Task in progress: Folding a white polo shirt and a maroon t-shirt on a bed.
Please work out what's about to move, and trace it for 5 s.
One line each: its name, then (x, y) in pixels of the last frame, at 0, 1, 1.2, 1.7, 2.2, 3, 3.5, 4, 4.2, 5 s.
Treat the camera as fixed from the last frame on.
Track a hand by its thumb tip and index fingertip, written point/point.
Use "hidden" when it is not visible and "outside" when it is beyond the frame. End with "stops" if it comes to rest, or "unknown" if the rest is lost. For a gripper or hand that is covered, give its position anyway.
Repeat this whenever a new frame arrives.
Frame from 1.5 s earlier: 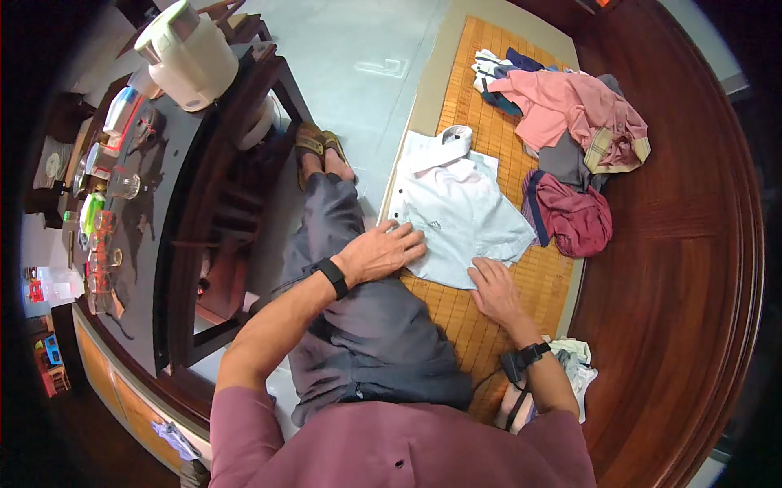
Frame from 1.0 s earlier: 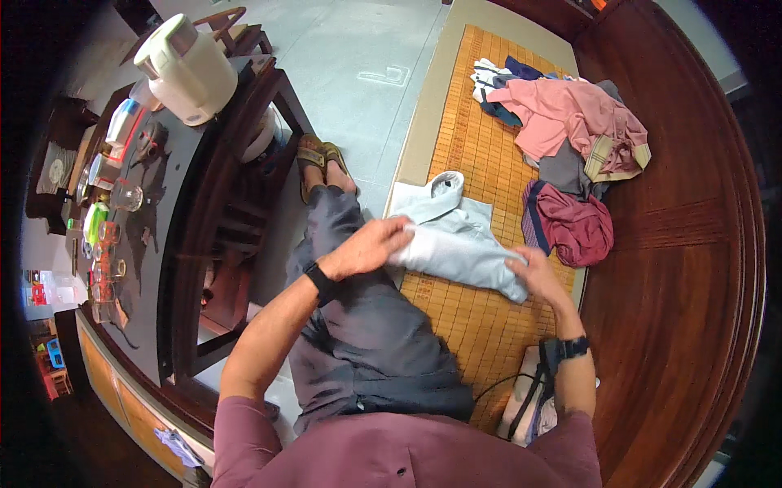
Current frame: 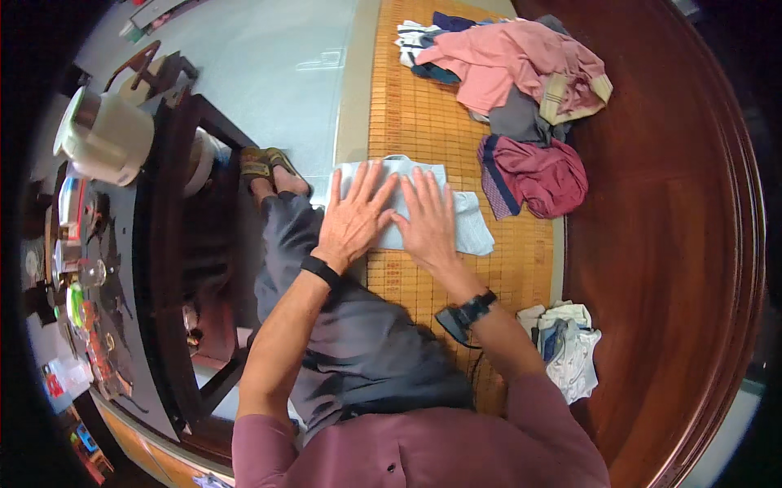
white polo shirt: (401, 205) (410, 219) (413, 220) (419, 220) (417, 218) (388, 213) (398, 210) (394, 210) (363, 215) (586, 343)
left hand: (388, 213)/(390, 175) (414, 178)/(421, 162) (419, 187)/(429, 169) (405, 228)/(421, 214) (409, 236)/(424, 220) (369, 184)/(358, 152) (394, 216)/(382, 171) (351, 204)/(321, 199) (333, 212)/(320, 211) (572, 322)/(588, 290)
right hand: (401, 213)/(416, 178) (462, 219)/(482, 204) (467, 229)/(479, 218) (476, 229)/(479, 227) (444, 214)/(422, 211) (436, 206)/(455, 179) (406, 211)/(425, 179) (425, 210)/(434, 207) (400, 222)/(413, 214) (597, 375)/(603, 344)

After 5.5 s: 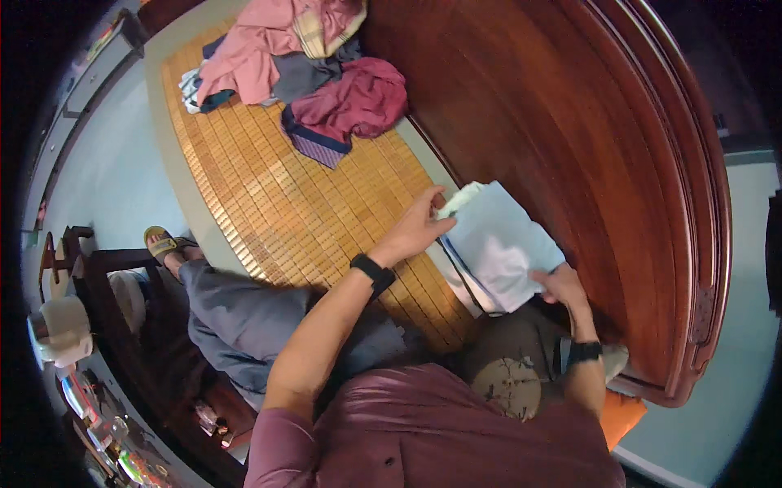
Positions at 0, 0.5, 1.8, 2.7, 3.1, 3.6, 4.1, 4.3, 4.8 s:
white polo shirt: (502, 244) (499, 244) (487, 263) stops
maroon shirt with checked collar: (348, 105) (348, 105) (348, 105) (331, 123) (284, 207) (256, 260) (92, 209) (167, 237) (189, 344)
left hand: (452, 222)/(442, 191) (303, 227)/(297, 216) (238, 242)/(242, 236) (252, 236)/(265, 234) (255, 246)/(270, 248) (218, 355)/(228, 317) unknown
right hand: (533, 278)/(548, 274) (479, 233)/(489, 199) (299, 458)/(267, 453) (294, 179)/(303, 171) (280, 300)/(277, 284) (301, 239)/(283, 228) (339, 86)/(344, 61) (350, 237)/(341, 224) (262, 259)/(240, 239)

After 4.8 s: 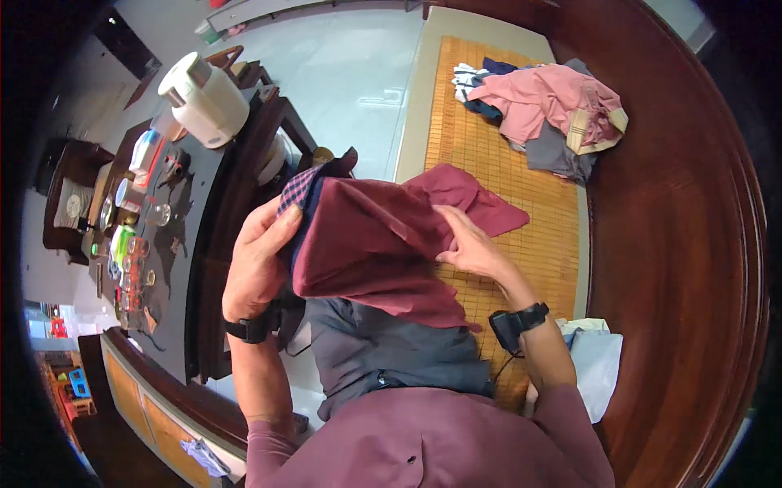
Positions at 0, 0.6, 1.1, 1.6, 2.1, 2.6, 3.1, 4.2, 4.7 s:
maroon shirt with checked collar: (385, 244) (391, 238) (450, 70) (424, 146) (395, 127) (401, 129) (386, 150) (372, 112) (449, 150)
left hand: (296, 207)/(324, 184) (326, 223)/(343, 185) outside (320, 44)/(340, 74) (274, 14)/(316, 14) (288, 14)/(323, 14) (308, 18)/(350, 16) (245, 28)/(279, 27) (383, 61)/(367, 55)
right hand: (443, 246)/(441, 218) (426, 236)/(416, 209) (635, 98)/(629, 74) (611, 205)/(608, 211) (555, 171)/(561, 153) (570, 173)/(567, 168) (497, 207)/(505, 191) (578, 238)/(579, 229) (623, 154)/(622, 148)

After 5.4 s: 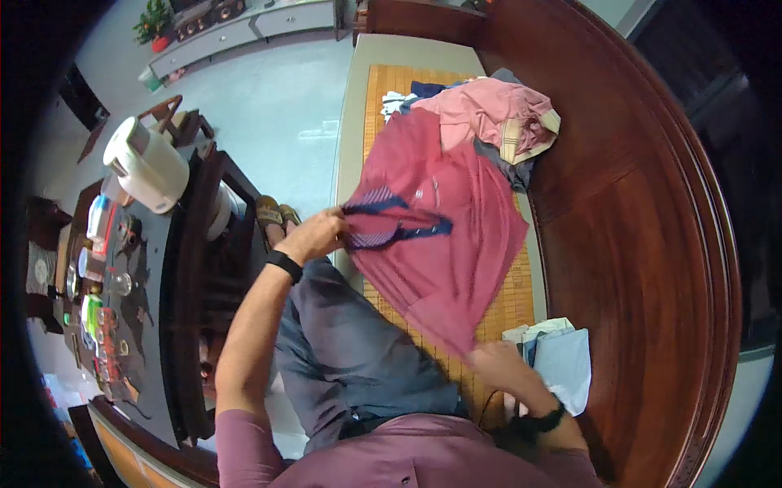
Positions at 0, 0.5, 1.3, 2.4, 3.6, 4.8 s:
maroon shirt with checked collar: (440, 232) (426, 255) (429, 248) (431, 249) (426, 250) (433, 257)
left hand: (336, 244)/(342, 234) (344, 276)/(351, 272) (358, 288)/(354, 277) (338, 293)/(340, 287) (354, 302)/(357, 291) (403, 273)/(403, 260)
right hand: (472, 366)/(473, 360) (498, 224)/(502, 215) (479, 240)/(487, 220) (488, 225)/(504, 211) (431, 271)/(433, 251) (409, 306)/(409, 295)

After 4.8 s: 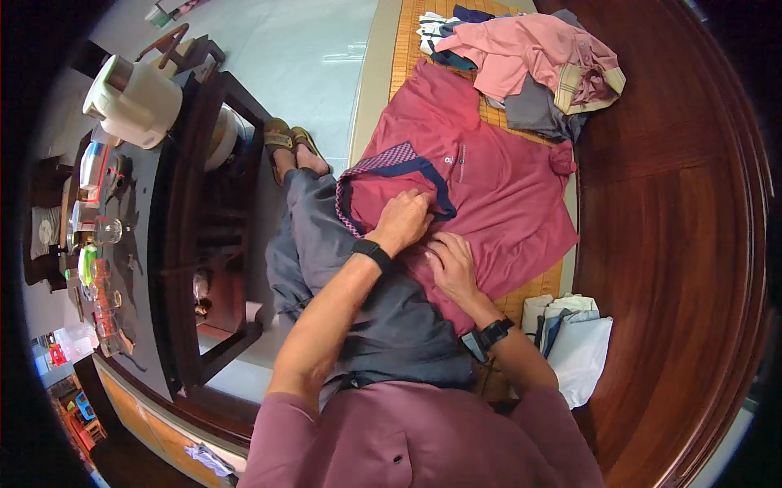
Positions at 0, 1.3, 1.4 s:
maroon shirt with checked collar: (464, 201) (457, 187) (458, 186)
left hand: (427, 215)/(429, 199) (408, 197)/(407, 184) (405, 190)/(404, 170)
right hand: (429, 254)/(431, 241) (436, 215)/(444, 199) (435, 217)/(444, 198)

